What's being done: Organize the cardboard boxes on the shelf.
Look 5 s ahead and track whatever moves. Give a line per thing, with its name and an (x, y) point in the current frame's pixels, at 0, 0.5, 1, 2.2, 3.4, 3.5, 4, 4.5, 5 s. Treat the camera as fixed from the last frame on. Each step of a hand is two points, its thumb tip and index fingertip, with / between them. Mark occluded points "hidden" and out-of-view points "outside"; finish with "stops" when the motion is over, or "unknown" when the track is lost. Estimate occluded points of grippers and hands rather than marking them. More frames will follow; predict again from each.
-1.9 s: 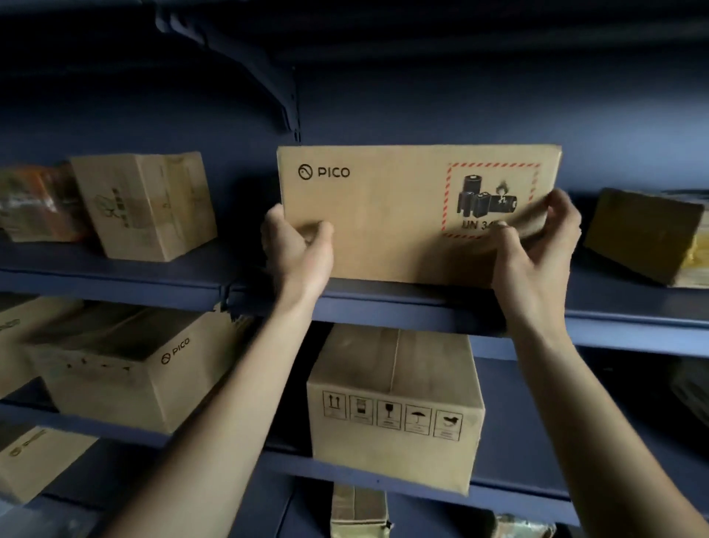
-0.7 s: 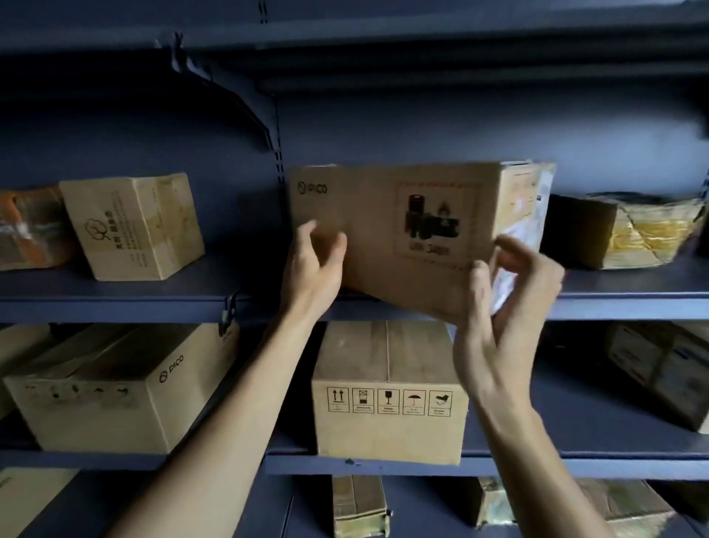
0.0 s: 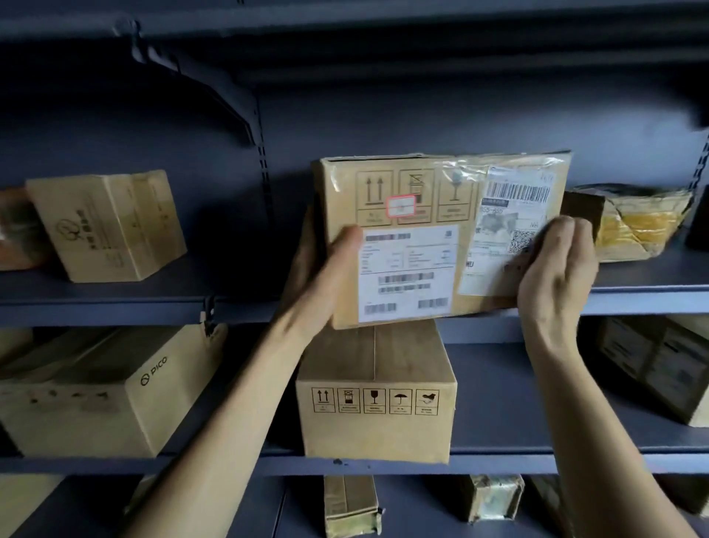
large PICO box with red-edged number sticker: (443, 238) (413, 213) (407, 207) (410, 225) (409, 240) stops
large PICO box with blue-edged sticker: (377, 394) (377, 394) (377, 394) (377, 394) (448, 388) (459, 394) (451, 391) (460, 390) (449, 393)
left hand: (362, 224)/(345, 201) (286, 182)/(319, 178) (291, 173)/(323, 171) (361, 244)/(352, 241) (469, 470)/(421, 426) (464, 461)/(447, 434) (384, 323)/(345, 324) (372, 389)/(376, 409) (344, 328)/(336, 339)
right hand: (564, 228)/(540, 242) (559, 225)/(548, 219) (553, 212)/(541, 208) (490, 221)/(486, 205) (528, 382)/(549, 371) (535, 388)/(554, 373) (466, 444)/(522, 396) (557, 394)/(579, 393) (456, 414)/(497, 386)

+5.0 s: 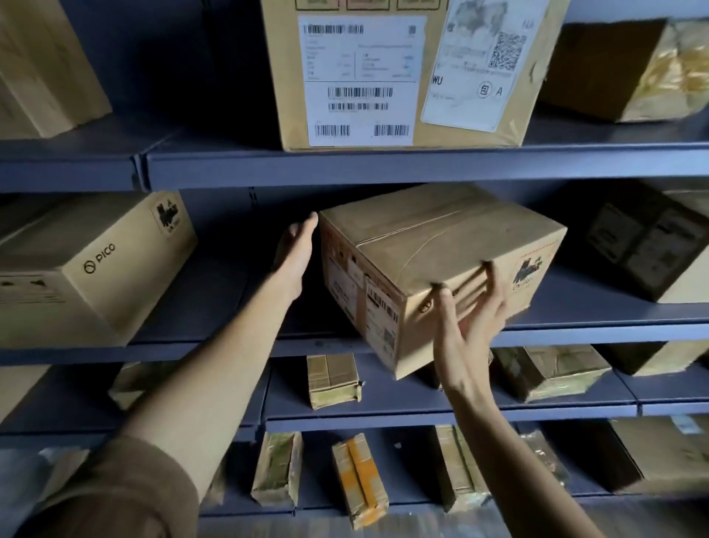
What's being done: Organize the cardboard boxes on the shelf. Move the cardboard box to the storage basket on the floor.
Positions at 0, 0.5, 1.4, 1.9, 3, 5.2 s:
large PICO box with blue-edged sticker: (438, 272) (423, 286) (395, 298) (442, 302) (528, 339) outside
left hand: (322, 208)/(313, 224) (335, 245)/(315, 279) (275, 220)/(282, 240) (338, 292)/(337, 293) (344, 275)/(380, 268) unknown
right hand: (447, 290)/(491, 262) (529, 278)/(489, 275) (487, 255)/(450, 268) (534, 267)/(522, 266) (630, 325)/(625, 302) outside

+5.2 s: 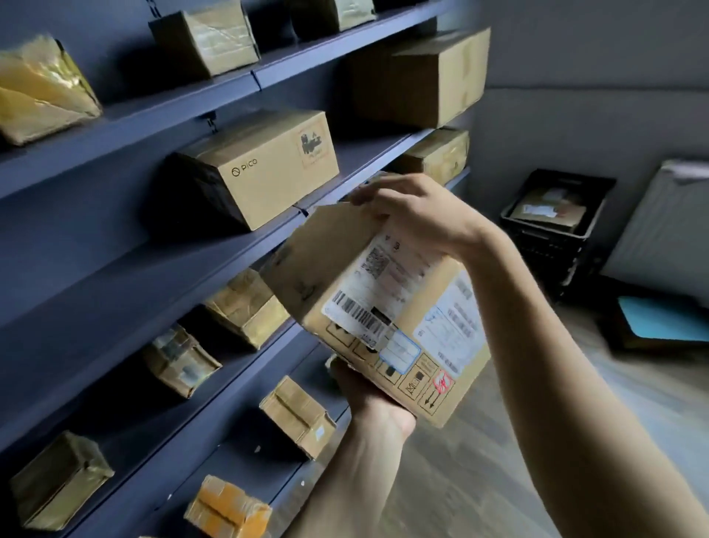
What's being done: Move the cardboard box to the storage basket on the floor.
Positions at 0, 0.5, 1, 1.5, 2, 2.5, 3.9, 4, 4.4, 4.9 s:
large PICO box with blue-edged sticker: (377, 300) (496, 256) (519, 193) (568, 196) (566, 181) (564, 187) (559, 194) stops
right hand: (361, 198)/(345, 209) (590, 225)/(548, 229) (590, 221)/(580, 216) (614, 231)/(614, 233) (614, 203)/(614, 195) (620, 190)/(608, 194) (602, 185)/(603, 195) (603, 185)/(603, 195) (600, 194)/(598, 204) (600, 195)/(598, 203)

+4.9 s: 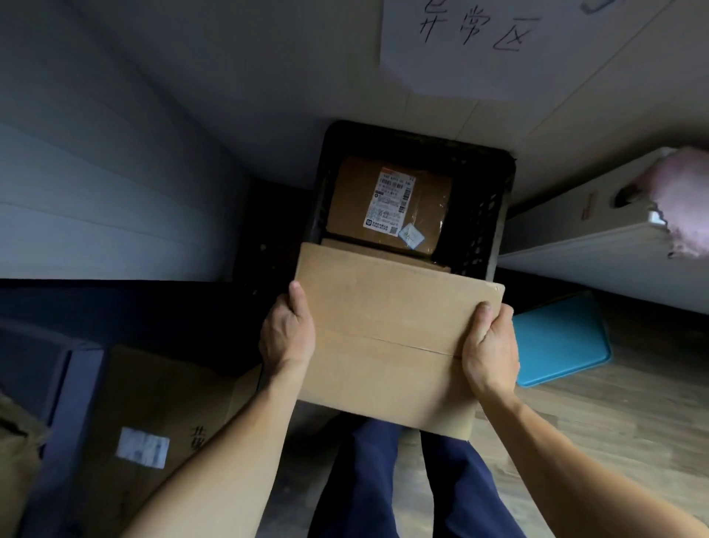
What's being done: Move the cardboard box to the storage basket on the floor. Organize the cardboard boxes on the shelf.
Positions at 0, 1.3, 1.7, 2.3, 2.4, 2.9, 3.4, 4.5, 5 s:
left hand: (290, 280)/(294, 291) outside outside unknown
right hand: (489, 303)/(484, 318) (381, 532)/(406, 482) outside unknown

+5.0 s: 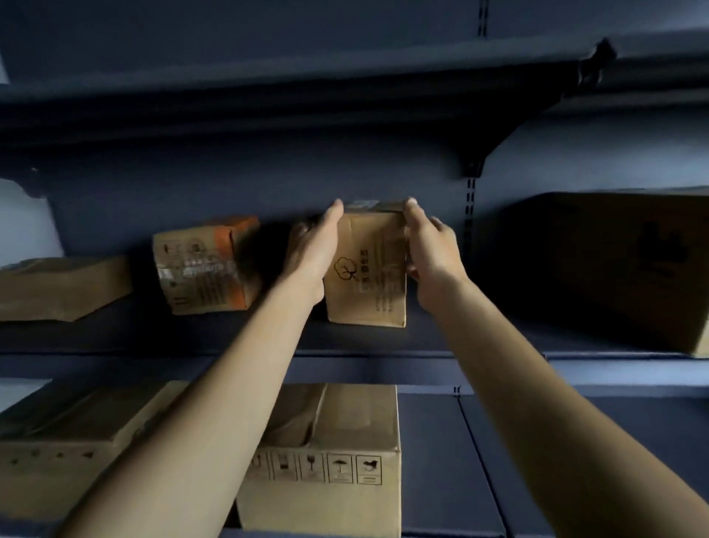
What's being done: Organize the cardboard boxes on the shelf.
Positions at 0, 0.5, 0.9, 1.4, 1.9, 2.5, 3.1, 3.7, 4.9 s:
small brown box with tree logo: (369, 264) (377, 240) (383, 236) (372, 236) (370, 233) (358, 232) (364, 263) (366, 227) (390, 283)
left hand: (343, 195)/(318, 214) (343, 283)/(333, 247) (339, 278)/(333, 251) (347, 239)/(336, 231) (358, 264)/(328, 224) (330, 242)/(306, 221) (324, 233)/(330, 229) (313, 199)/(320, 221) (348, 266)/(317, 262)
right hand: (404, 197)/(397, 221) (346, 231)/(413, 200) (352, 252)/(430, 191) (408, 231)/(426, 245) (419, 261)/(419, 252) (365, 264)/(389, 235) (393, 197)/(388, 194) (405, 202)/(420, 182) (441, 251)/(418, 261)

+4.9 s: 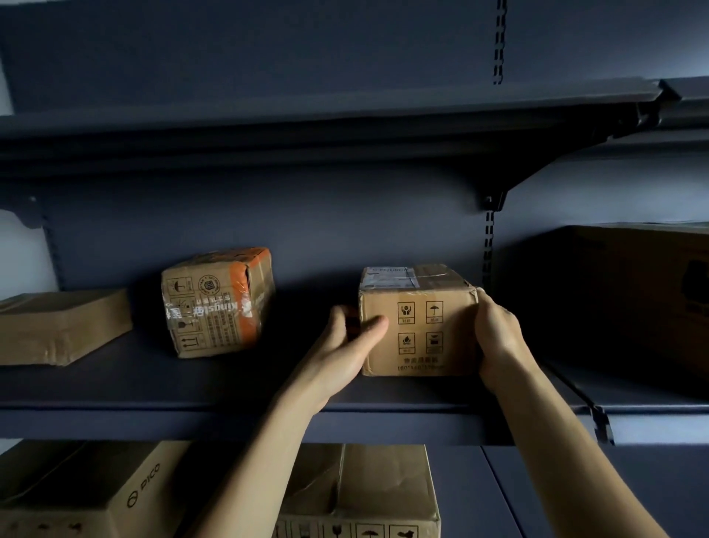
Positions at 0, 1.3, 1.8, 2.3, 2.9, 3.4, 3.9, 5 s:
small brown box with tree logo: (419, 322) (366, 323) stops
small worn box with orange cartoon print: (218, 303) (209, 304) (178, 280) (166, 290) (141, 288) (152, 300) (176, 276) (151, 289)
left hand: (378, 306)/(338, 298) (159, 291)/(188, 293) (127, 275)/(169, 280) (169, 345)/(124, 260) (124, 330)/(73, 244) (76, 255)/(139, 261) (99, 289)/(134, 264) (76, 280)/(132, 275)
right hand: (473, 288)/(448, 299) (216, 295)/(256, 279) (205, 276)/(223, 296) (192, 254)/(229, 225) (127, 318)/(215, 226) (172, 350)/(206, 246) (236, 295)/(241, 252) (164, 252)/(210, 246)

